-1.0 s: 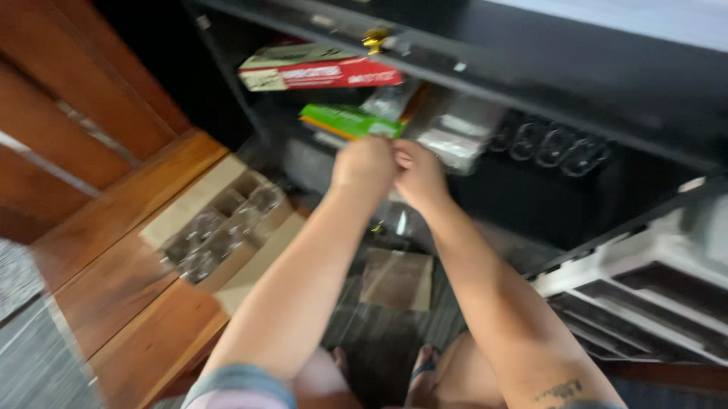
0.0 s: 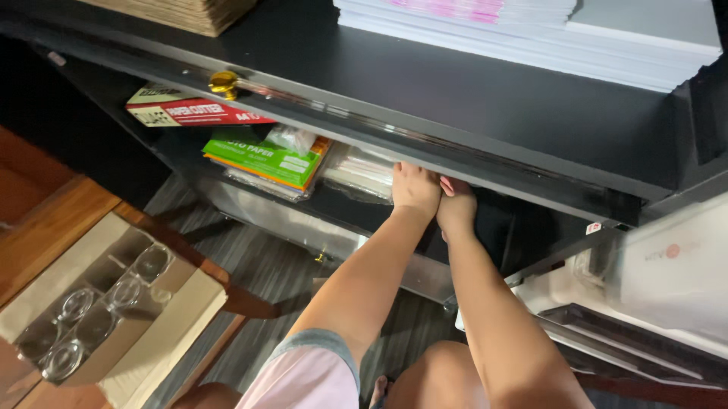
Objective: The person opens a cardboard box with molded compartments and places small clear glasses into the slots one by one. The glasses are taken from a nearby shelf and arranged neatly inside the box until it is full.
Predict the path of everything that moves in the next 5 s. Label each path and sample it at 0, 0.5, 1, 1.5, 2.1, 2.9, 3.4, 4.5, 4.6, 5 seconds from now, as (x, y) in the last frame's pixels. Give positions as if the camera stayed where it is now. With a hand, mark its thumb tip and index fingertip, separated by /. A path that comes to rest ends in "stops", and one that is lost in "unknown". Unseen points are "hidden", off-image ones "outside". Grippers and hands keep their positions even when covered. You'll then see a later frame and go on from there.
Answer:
small clear glass: (403, 177) (399, 182) (176, 202) (75, 271) (99, 261) (109, 268) (98, 275) stops
small clear glass: (451, 163) (451, 163) (451, 163) (451, 163) (451, 163) (451, 163) (451, 163) (447, 181) (441, 182) (359, 186)
left hand: (439, 172)/(441, 171) (421, 201)/(413, 184) (200, 219)/(195, 209) (97, 267)/(51, 249) (129, 267)/(88, 245) (138, 273)/(114, 263) (300, 193)/(299, 183) (452, 186)/(449, 177) (446, 183)/(442, 176) (374, 189)/(364, 185)
right hand: (439, 183)/(448, 166) (410, 199)/(414, 179) (218, 204)/(215, 189) (113, 261)/(110, 227) (121, 274)/(119, 238) (126, 274)/(123, 239) (293, 190)/(287, 168) (448, 181)/(454, 169) (441, 182)/(448, 168) (377, 188)/(375, 174)

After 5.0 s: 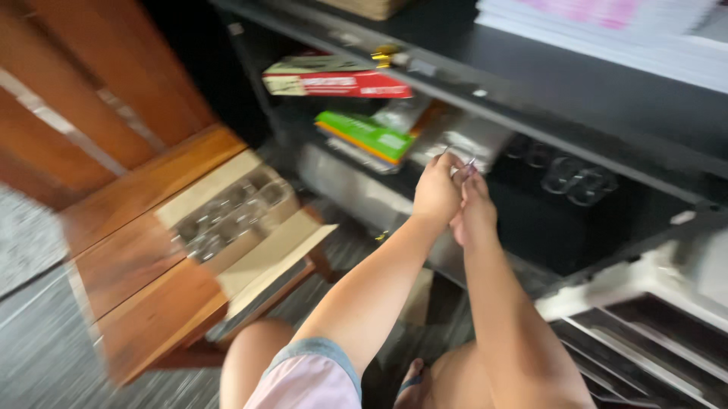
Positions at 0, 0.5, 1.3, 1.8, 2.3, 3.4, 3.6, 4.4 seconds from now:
small clear glass: (460, 166) (315, 143) (265, 170) (260, 169) (257, 169) (263, 185) stops
left hand: (477, 167)/(467, 164) (314, 158)/(312, 156) (279, 204)/(259, 185) (276, 202)/(258, 185) (274, 203)/(257, 186) (277, 209)/(263, 188) (255, 231)/(255, 208) (226, 276)/(222, 288)
right hand: (472, 173)/(471, 162) (337, 152)/(337, 140) (264, 177)/(262, 151) (258, 179)/(249, 155) (255, 179)/(245, 155) (272, 188)/(265, 179) (335, 189)/(330, 173) (314, 228)/(330, 207)

